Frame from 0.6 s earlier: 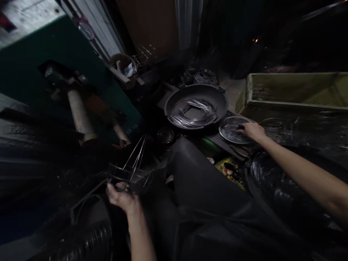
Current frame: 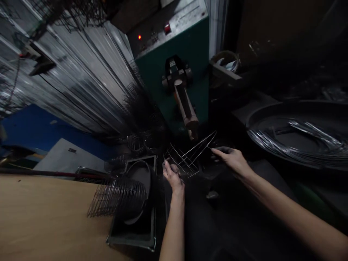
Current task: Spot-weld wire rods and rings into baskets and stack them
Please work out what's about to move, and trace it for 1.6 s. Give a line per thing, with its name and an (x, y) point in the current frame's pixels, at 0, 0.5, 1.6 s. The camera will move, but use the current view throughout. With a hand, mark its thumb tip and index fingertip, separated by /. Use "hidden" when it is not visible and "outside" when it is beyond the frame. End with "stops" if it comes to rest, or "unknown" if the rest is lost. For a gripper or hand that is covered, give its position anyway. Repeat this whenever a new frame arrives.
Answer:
short metal wire rod: (210, 148) (200, 145) (201, 145)
left hand: (166, 160)/(170, 159) (164, 157)/(168, 160) (163, 153)/(168, 155)
right hand: (211, 149)/(213, 151) (200, 146)/(202, 147) (205, 145)/(204, 145)

